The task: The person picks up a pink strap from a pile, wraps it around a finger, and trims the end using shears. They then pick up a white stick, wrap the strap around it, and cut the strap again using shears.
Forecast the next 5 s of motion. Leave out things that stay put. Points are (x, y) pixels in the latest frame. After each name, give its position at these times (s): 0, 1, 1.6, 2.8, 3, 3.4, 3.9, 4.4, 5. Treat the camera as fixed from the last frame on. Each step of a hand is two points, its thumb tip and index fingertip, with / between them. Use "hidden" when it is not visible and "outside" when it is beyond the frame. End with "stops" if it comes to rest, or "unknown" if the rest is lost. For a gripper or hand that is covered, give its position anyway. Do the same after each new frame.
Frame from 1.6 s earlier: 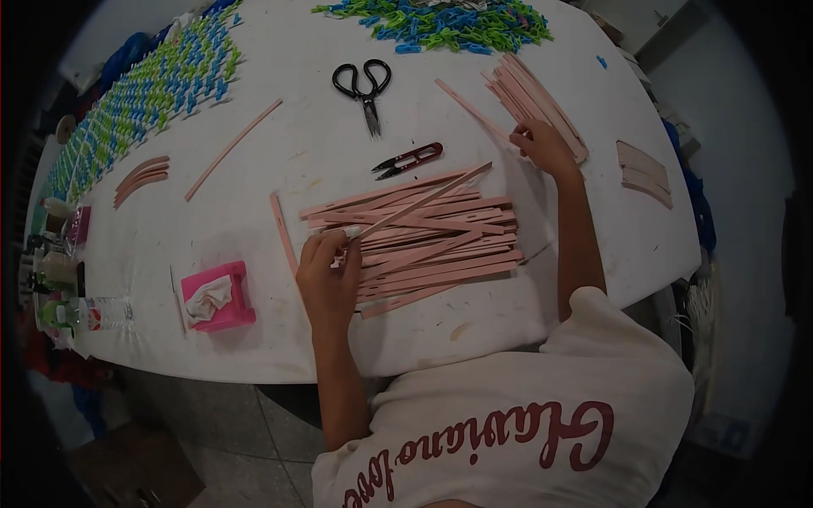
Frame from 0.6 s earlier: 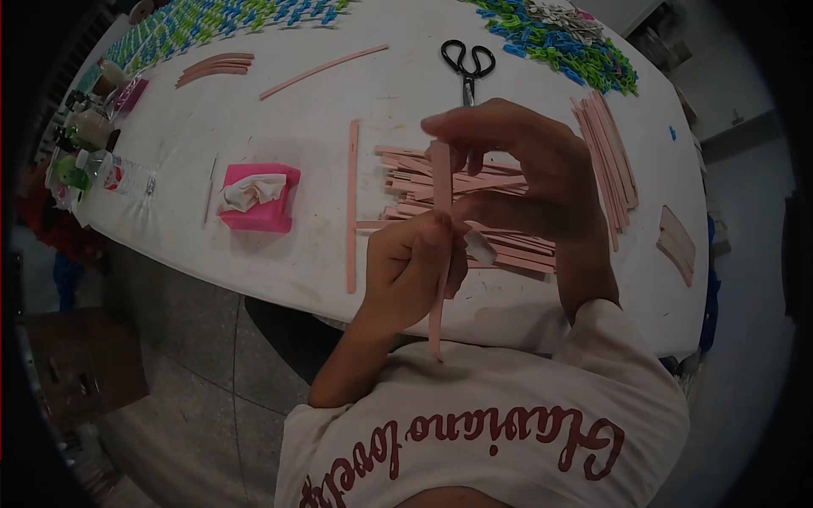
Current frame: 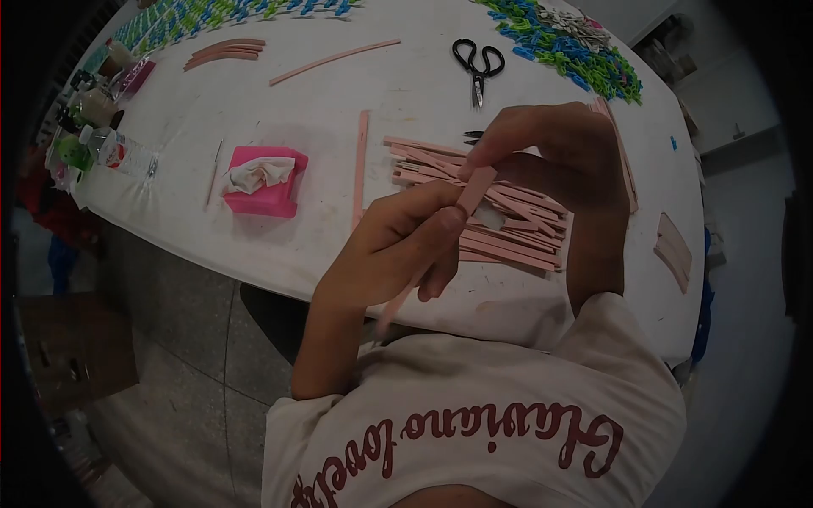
pink strap: (432, 254) (464, 243) (458, 265) (524, 204) (547, 187) (564, 171) (572, 165) (602, 151) (602, 151)
pink strap: hidden hidden hidden hidden hidden hidden hidden (495, 176) (461, 177)
left hand: (449, 208)/(476, 205) (484, 217)/(495, 204) (479, 198)/(480, 145) (479, 234)/(480, 191) (471, 244)/(474, 204) (455, 245)/(453, 214) (441, 244)/(439, 216) (415, 233)/(420, 206) (408, 208)/(392, 182)
right hand: (499, 186)/(487, 155) (539, 199)/(531, 173) (518, 202)/(512, 184) (641, 95)/(629, 85) (658, 78)/(646, 68) (688, 67)/(667, 51) (704, 74)/(687, 56) (656, 200)/(656, 207) (475, 180)/(476, 169)

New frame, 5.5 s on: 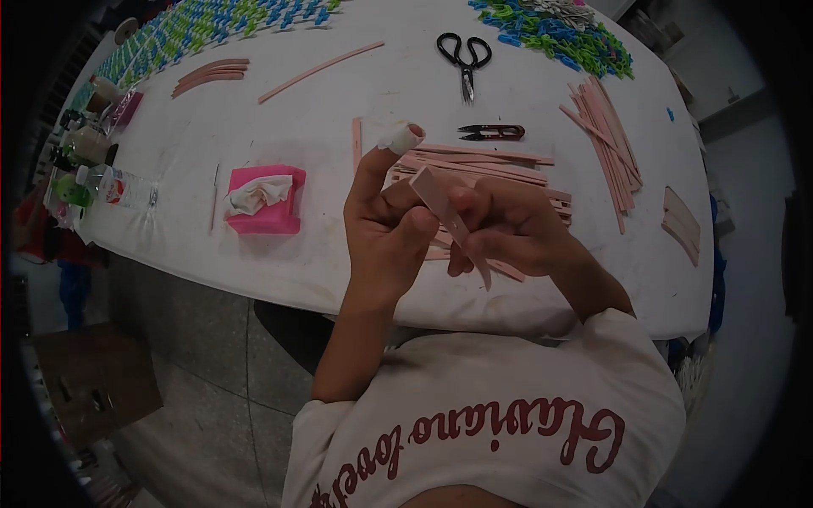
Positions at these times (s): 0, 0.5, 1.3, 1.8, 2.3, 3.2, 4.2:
pink strap: (455, 226) (459, 294) (405, 305) (433, 272) (508, 206) (573, 115) hidden
left hand: (427, 216)/(401, 129) (457, 221)/(422, 157) (446, 216)/(420, 161) (447, 234)/(431, 175) (445, 255)/(427, 204) (430, 255)/(414, 213) (392, 228)/(384, 196)
right hand: (464, 241)/(463, 236) (505, 207)/(500, 169) (473, 220)/(472, 202) (516, 174)/(517, 160) (626, 74)/(617, 65) (699, 52)/(688, 39) (523, 201)/(527, 194)

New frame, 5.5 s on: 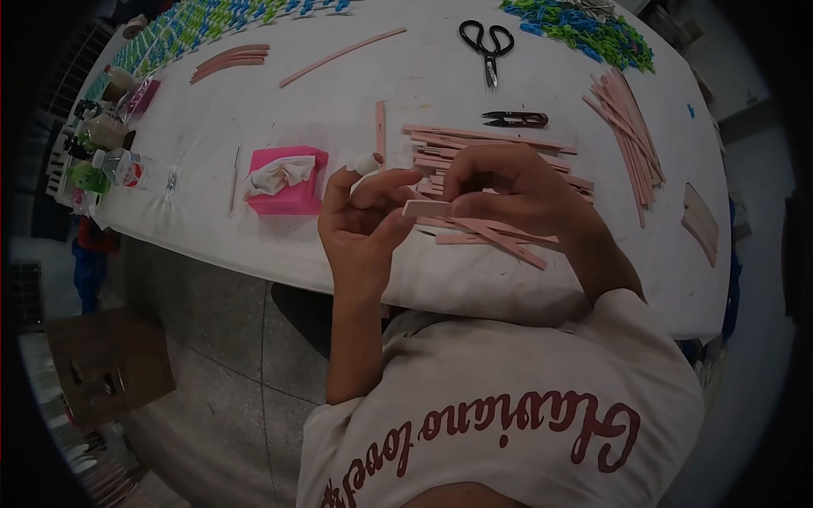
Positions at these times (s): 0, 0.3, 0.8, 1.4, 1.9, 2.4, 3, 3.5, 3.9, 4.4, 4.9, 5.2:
pink strap: (447, 210) (462, 242) (441, 278) (341, 350) (304, 351) (310, 308) (321, 297) (327, 303) (332, 317) (339, 321) (360, 279) (356, 259)
left hand: (404, 203)/(371, 157) (419, 223)/(383, 167) (410, 228)/(367, 166) (323, 254)/(283, 190) (300, 314)/(272, 245) (316, 304)/(307, 244) (314, 265)/(305, 212) (317, 273)/(305, 209) (321, 276)/(312, 212) (343, 279)/(311, 219) (332, 245)/(295, 194) (327, 223)/(309, 201)
right hand: (455, 207)/(453, 199) (447, 224)/(439, 218) (438, 230)/(422, 203) (339, 251)/(309, 239) (306, 302)/(286, 293) (309, 231)/(285, 227) (321, 205)/(304, 208) (337, 201)/(323, 202) (341, 209)/(329, 206) (343, 211)/(330, 210) (498, 11)/(475, 2) (506, 33)/(480, 28)

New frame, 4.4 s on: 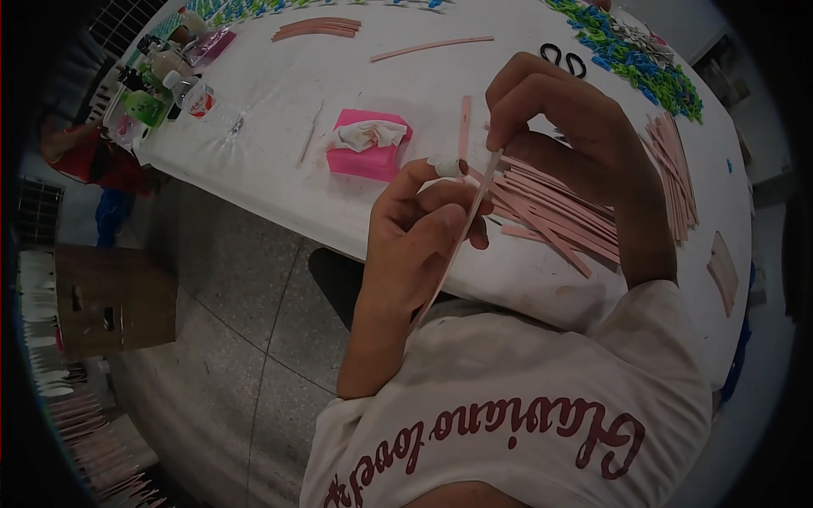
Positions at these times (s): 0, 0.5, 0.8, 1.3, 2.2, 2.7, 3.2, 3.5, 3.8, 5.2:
black shears: (563, 63) (563, 63) (564, 72) (574, 84) (534, 162) (496, 237) (484, 247) stops
pink strap: (457, 248) (473, 221) (458, 210) (437, 230) (290, 284) (272, 271) (284, 247) (293, 235) (286, 235) (289, 223)
left hand: (459, 216)/(442, 156) (457, 183)/(428, 133) (440, 171)/(425, 150) (448, 203)/(445, 175) (339, 275)/(342, 232) (315, 266)/(333, 222) (319, 249)/(342, 210) (318, 241)/(355, 206) (343, 246)/(360, 213) (355, 244)/(363, 231)
right hand: (502, 144)/(497, 138) (580, 42)/(562, 29) (579, 62)/(558, 53) (605, 91)/(600, 75) (545, 220)/(540, 193) (471, 273)/(492, 229) (467, 276)/(484, 236) (467, 272)/(486, 233) (465, 270)/(491, 225) (493, 252)/(502, 229)

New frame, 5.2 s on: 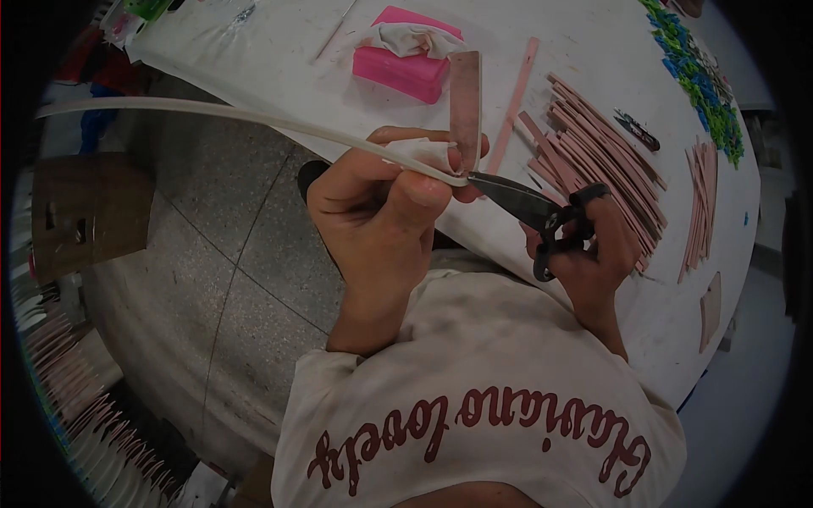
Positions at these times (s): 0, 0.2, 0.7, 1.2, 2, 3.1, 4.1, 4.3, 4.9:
black shears: (546, 217) (548, 217) (550, 221) (549, 226) (554, 227) (538, 218) (543, 231) (534, 236) (504, 262)
pink strap: (305, 128) (309, 124) (318, 120) (351, 116) (341, 134) (341, 175) (356, 172) (379, 262) (392, 332)
left hand: (426, 189)/(432, 167) (424, 181)/(429, 161) (427, 177)/(437, 163) (410, 181)/(438, 160) (421, 197)/(438, 158) (488, 206)/(478, 165) (462, 252)/(469, 167) (442, 293)/(459, 191) (363, 266)/(340, 203)
right hand: (550, 227)/(574, 207) (538, 224)/(571, 208) (499, 247)/(559, 210) (515, 243)/(567, 218) (525, 241)/(580, 205) (488, 269)/(563, 205) (489, 270)/(568, 214) (482, 284)/(557, 218) (465, 316)/(532, 238)

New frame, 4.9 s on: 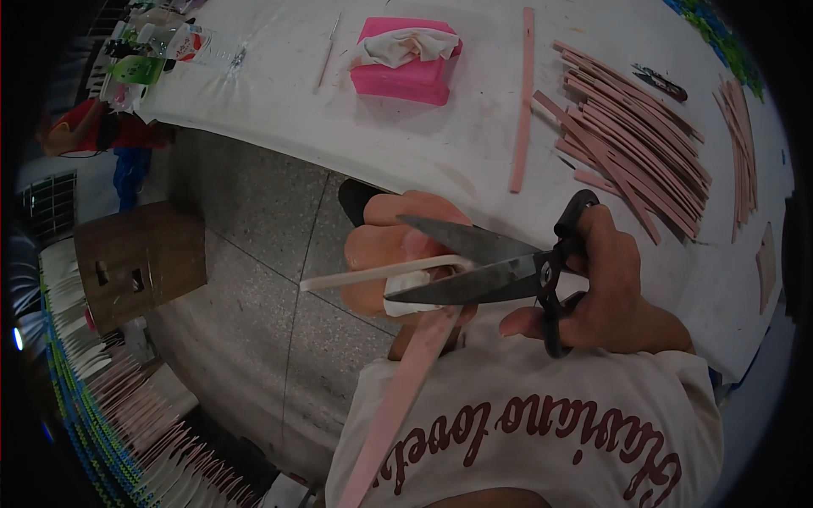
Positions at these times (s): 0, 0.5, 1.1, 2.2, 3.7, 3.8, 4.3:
black shears: (531, 272) (527, 269) (533, 262) (650, 124) (677, 125) (681, 124) (693, 147)
pink strap: (417, 362) (412, 360) (406, 355) (408, 274) (472, 210) (438, 210) (410, 165)
left hand: (381, 305)/(351, 246) (347, 277)/(323, 245) (424, 293)/(379, 275) (517, 248)/(498, 200) (562, 236)/(540, 155) (546, 245)/(516, 151) (412, 208)/(401, 134)
right hand: (497, 331)/(559, 241) (495, 328)/(557, 238) (499, 319)/(559, 234) (553, 208)/(557, 168) (594, 199)/(607, 164) (597, 201)/(609, 165) (625, 198)/(641, 169)

